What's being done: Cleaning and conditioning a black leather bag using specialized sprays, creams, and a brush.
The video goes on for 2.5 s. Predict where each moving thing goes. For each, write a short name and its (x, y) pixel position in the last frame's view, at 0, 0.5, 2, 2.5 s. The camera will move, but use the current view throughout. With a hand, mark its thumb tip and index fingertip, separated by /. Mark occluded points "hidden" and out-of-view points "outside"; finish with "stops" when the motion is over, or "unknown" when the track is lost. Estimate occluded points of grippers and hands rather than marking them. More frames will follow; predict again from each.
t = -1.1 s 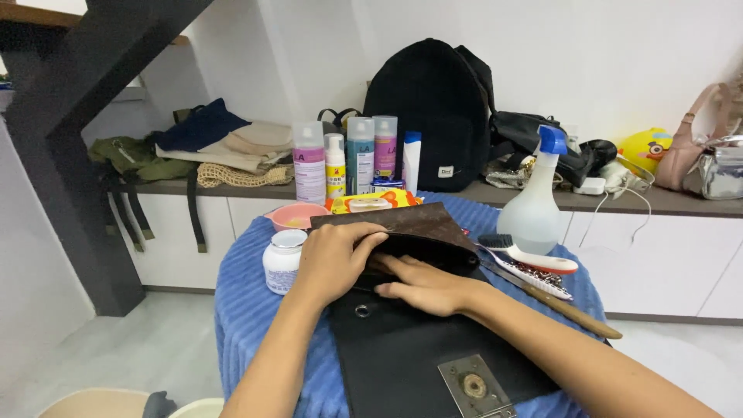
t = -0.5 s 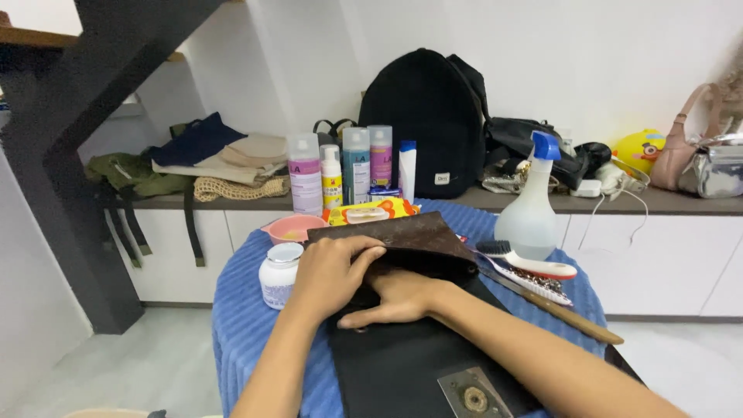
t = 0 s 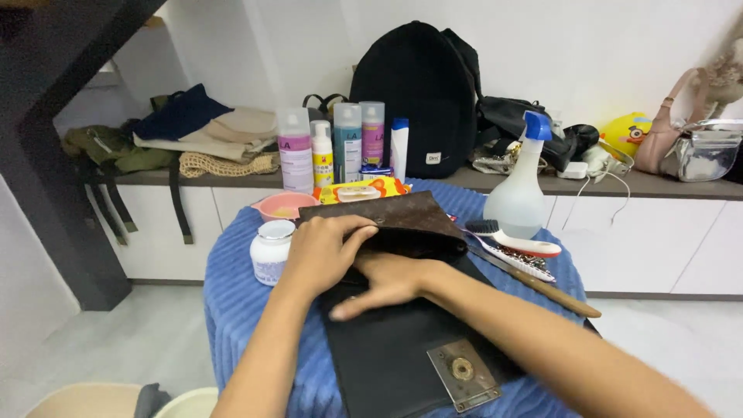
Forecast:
right hand: (321, 315)/(333, 265) (342, 318)/(338, 264) (328, 322)/(346, 264) (360, 274)/(366, 273)

